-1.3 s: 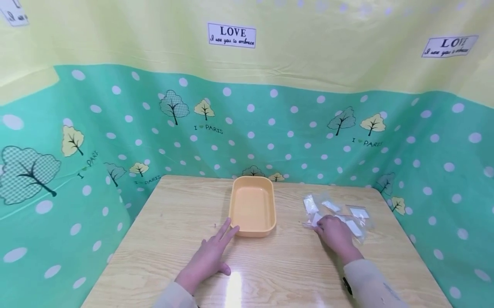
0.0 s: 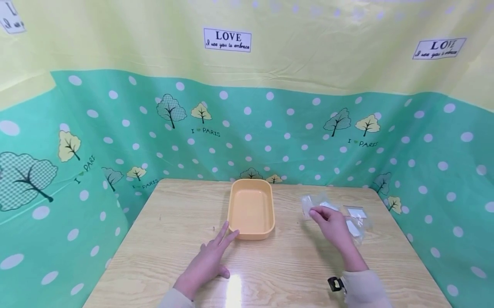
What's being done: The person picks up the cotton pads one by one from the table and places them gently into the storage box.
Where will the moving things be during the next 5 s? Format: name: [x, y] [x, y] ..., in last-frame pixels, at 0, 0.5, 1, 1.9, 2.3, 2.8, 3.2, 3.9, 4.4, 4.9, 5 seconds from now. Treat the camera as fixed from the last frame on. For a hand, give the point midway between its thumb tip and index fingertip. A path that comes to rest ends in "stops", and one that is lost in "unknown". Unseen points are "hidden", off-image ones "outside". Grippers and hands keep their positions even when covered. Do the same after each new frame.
cotton pad in clear bag: [307, 206] [291, 206] [280, 208] [263, 212] [258, 216] [251, 219] stops
right hand: [309, 212] [293, 213] [282, 216] [264, 221] [258, 223] [251, 225] stops

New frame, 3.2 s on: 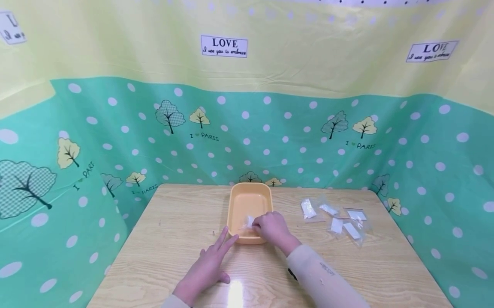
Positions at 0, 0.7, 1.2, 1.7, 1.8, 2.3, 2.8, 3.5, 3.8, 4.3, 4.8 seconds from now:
cotton pad in clear bag: [309, 210] [309, 210] [309, 210] [309, 210] [309, 210] [309, 210] [306, 206] [304, 213] [300, 217] [301, 214] [297, 204]
right hand: [249, 229] [249, 229] [249, 229] [250, 228] [250, 227] [255, 218] [302, 207] [309, 219] [302, 215] [299, 209] [301, 203]

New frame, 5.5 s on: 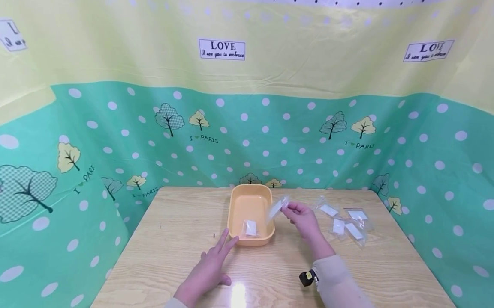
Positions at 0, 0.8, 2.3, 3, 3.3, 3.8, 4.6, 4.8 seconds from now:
cotton pad in clear bag: [276, 210] [262, 223] [252, 227] stops
cotton pad in clear bag: [339, 227] [339, 227] [339, 227] [339, 227] [339, 227] [337, 228] [332, 222] [324, 215]
right hand: [280, 208] [263, 224] [263, 225] [335, 233] [343, 241] [342, 242] [335, 230] [327, 222]

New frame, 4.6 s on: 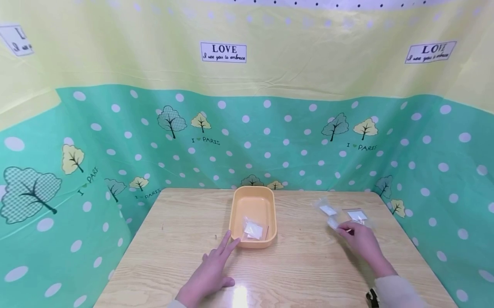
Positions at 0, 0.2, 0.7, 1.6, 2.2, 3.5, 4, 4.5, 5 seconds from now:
cotton pad in clear bag: [333, 224] [326, 217] [302, 207] [280, 207] [261, 215] [255, 225] stops
right hand: [337, 232] [329, 224] [303, 211] [281, 214] [263, 224] [260, 229] [260, 230] [256, 234] [285, 230]

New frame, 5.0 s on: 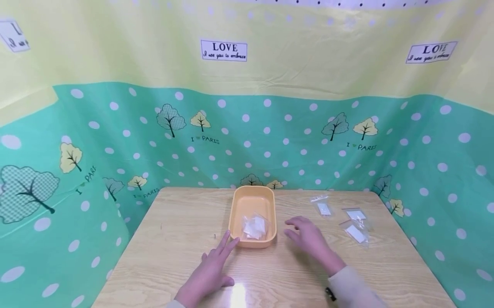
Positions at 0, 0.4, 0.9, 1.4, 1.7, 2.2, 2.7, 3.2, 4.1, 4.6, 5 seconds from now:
cotton pad in clear bag: [356, 234] [353, 232] [356, 232] [356, 232] [349, 230] [328, 218] [293, 203] [262, 205] [259, 212] stops
right hand: [285, 229] [353, 233] [362, 243] [362, 241] [356, 237] [333, 224] [296, 207] [266, 211] [263, 214] stops

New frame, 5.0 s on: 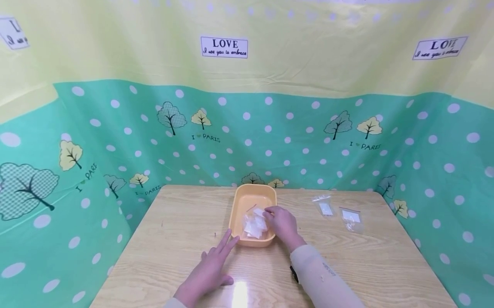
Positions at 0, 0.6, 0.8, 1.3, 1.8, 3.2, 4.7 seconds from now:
cotton pad in clear bag: [351, 217] [351, 217] [351, 217] [351, 217] [351, 218] [346, 208] [251, 214]
right hand: [263, 213] [263, 213] [263, 213] [301, 204] [350, 231] [346, 218] [249, 226]

